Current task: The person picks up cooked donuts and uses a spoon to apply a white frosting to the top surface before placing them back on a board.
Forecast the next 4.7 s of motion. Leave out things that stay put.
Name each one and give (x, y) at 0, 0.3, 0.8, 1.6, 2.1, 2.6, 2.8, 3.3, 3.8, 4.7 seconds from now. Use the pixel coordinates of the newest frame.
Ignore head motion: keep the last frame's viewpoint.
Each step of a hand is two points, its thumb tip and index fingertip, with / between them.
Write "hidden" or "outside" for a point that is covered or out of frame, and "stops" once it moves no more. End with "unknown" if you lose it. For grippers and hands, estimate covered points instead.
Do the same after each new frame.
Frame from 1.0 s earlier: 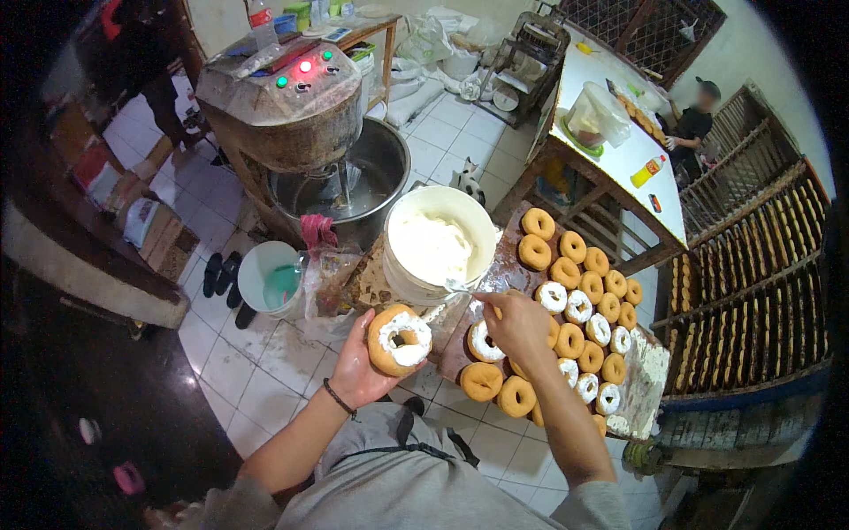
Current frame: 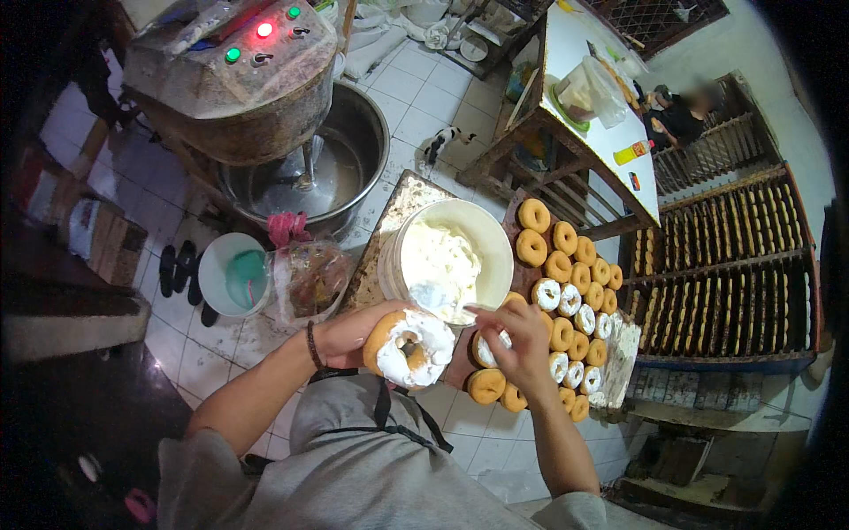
ring donut with white frosting: (410, 348) (419, 364) (478, 444) (407, 441) (325, 379) (301, 339) (386, 373) (518, 273) stops
golden ring donut: (535, 215) (535, 215) (535, 215) (535, 215) (535, 215) (535, 215) (535, 215) (535, 215) (535, 215) (430, 398)
metal spoon: (455, 303) (477, 328) (482, 436) (446, 446) (352, 408) (456, 323) (498, 369) hidden hidden (485, 305)
left hand: (408, 300)/(434, 325) (398, 312)/(438, 324) (428, 420)/(455, 389) (341, 411)/(366, 357) (275, 351)/(308, 314) (264, 315)/(300, 296) (339, 337)/(380, 333) (492, 231)/(501, 246) (496, 202)/(473, 197) (412, 378)/(450, 368)
right hand: (489, 338)/(476, 318) (505, 356)/(496, 339) (499, 454)/(491, 444) (472, 469)/(465, 455) (392, 443)/(383, 425) (463, 369)/(464, 350) (507, 388)/(510, 374) (579, 410)/(580, 402) (595, 421)/(597, 413) (512, 311)/(507, 303)

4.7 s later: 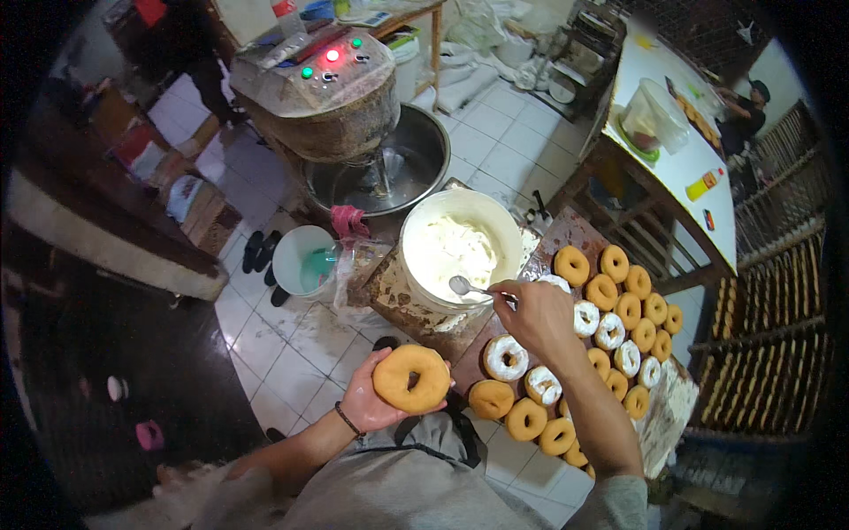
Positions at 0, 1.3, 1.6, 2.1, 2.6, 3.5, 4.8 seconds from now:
golden ring donut: (411, 379) (351, 369) (369, 405) (367, 428) (368, 350) (371, 290) (418, 441)
metal spoon: (478, 290) (460, 289) (410, 405) (443, 436) (477, 301) (441, 270) (460, 413)
left hand: (390, 344)/(435, 351) (306, 350)/(345, 343) (321, 385)/(367, 388) (347, 397)/(388, 419) (339, 312)/(375, 326) (355, 236)/(390, 259) (386, 414)/(433, 425)
right hand: (504, 300)/(503, 294) (477, 291)/(478, 286) (442, 425)/(437, 410) (473, 456)/(464, 444) (504, 302)/(506, 295) (467, 305)/(464, 289) (488, 435)/(487, 422)

